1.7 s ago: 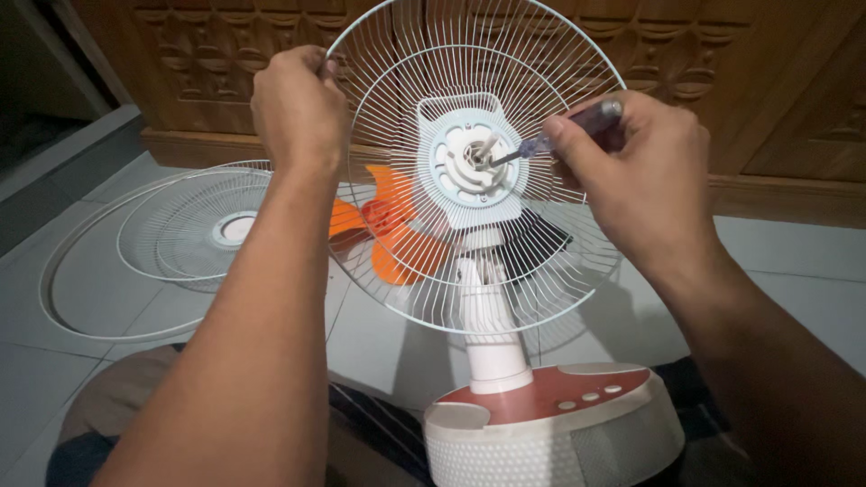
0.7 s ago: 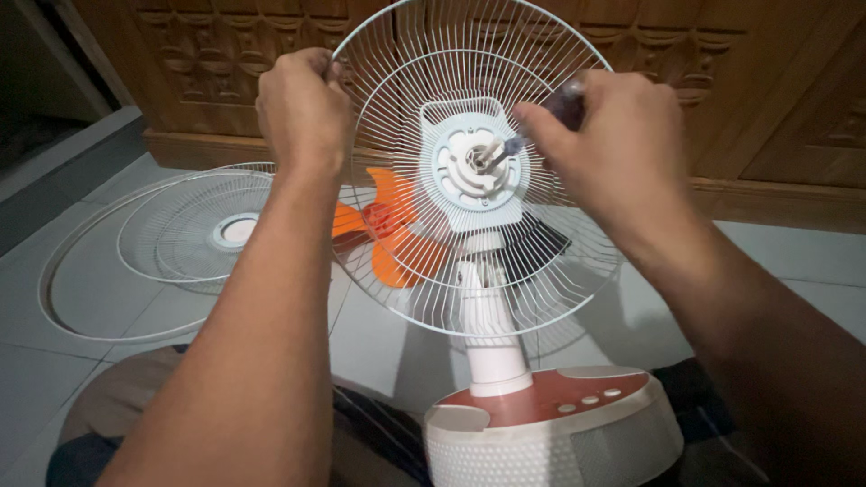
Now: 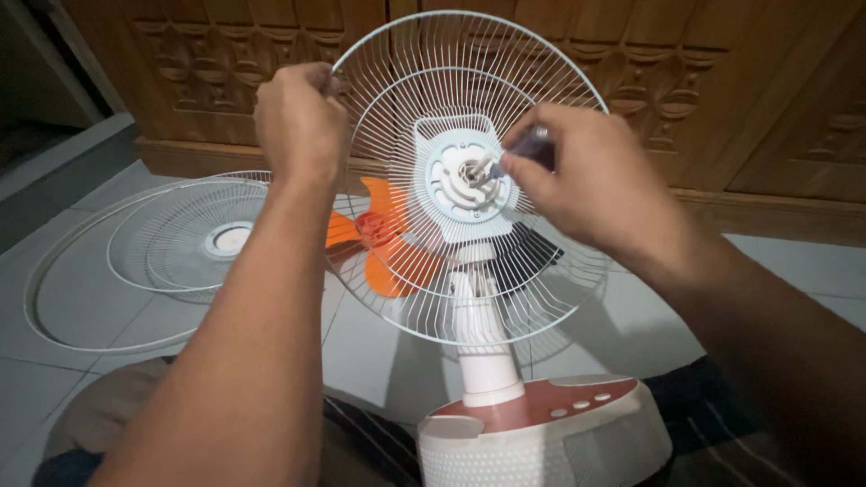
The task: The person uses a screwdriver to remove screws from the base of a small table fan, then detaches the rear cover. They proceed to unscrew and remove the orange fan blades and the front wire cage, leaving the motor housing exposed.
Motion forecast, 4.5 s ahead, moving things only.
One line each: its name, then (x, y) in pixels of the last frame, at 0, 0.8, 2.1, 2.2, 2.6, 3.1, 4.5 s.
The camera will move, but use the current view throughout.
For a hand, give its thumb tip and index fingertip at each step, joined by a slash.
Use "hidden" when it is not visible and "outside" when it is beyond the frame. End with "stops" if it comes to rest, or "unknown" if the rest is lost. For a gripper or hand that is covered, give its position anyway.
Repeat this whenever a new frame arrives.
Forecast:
right hand: (503, 166)/(510, 153) (505, 141)/(534, 168) (511, 137)/(531, 136) (512, 149)/(524, 143) (507, 149)/(518, 148) (510, 152)/(508, 136) (516, 152)/(517, 120)

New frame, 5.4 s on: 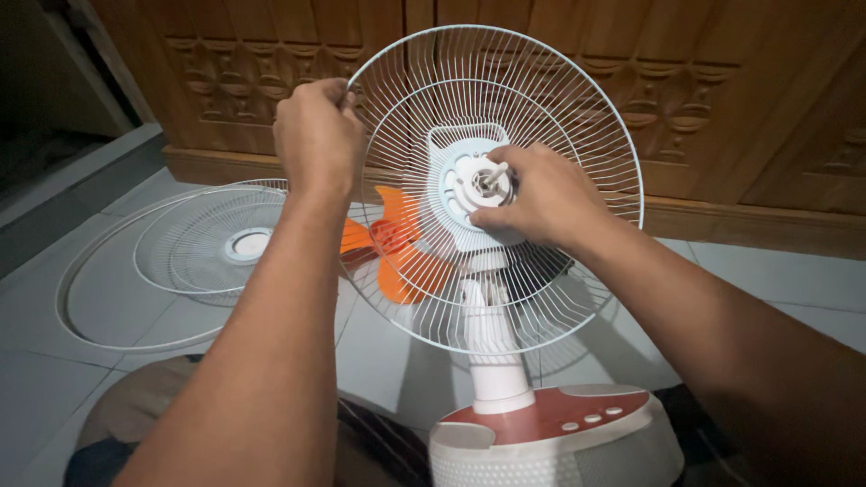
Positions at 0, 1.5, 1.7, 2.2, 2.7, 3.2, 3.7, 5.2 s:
screwdriver with translucent purple handle: hidden (567, 164) (585, 181) (548, 266) (542, 268) (544, 265) (555, 272) (531, 164)
left hand: (349, 96)/(349, 84) (464, 199)/(469, 162) (487, 220)/(464, 171) (497, 220)/(461, 163) (488, 223)/(475, 168) (484, 218)/(471, 186) (490, 200)/(475, 185) (490, 213)/(473, 169)
right hand: (479, 226)/(498, 163) (596, 131)/(599, 120) (625, 137)/(634, 130) (566, 244)/(574, 224) (551, 246)/(559, 227) (558, 244)/(569, 224) (566, 250)/(576, 230) (542, 153)/(546, 100)

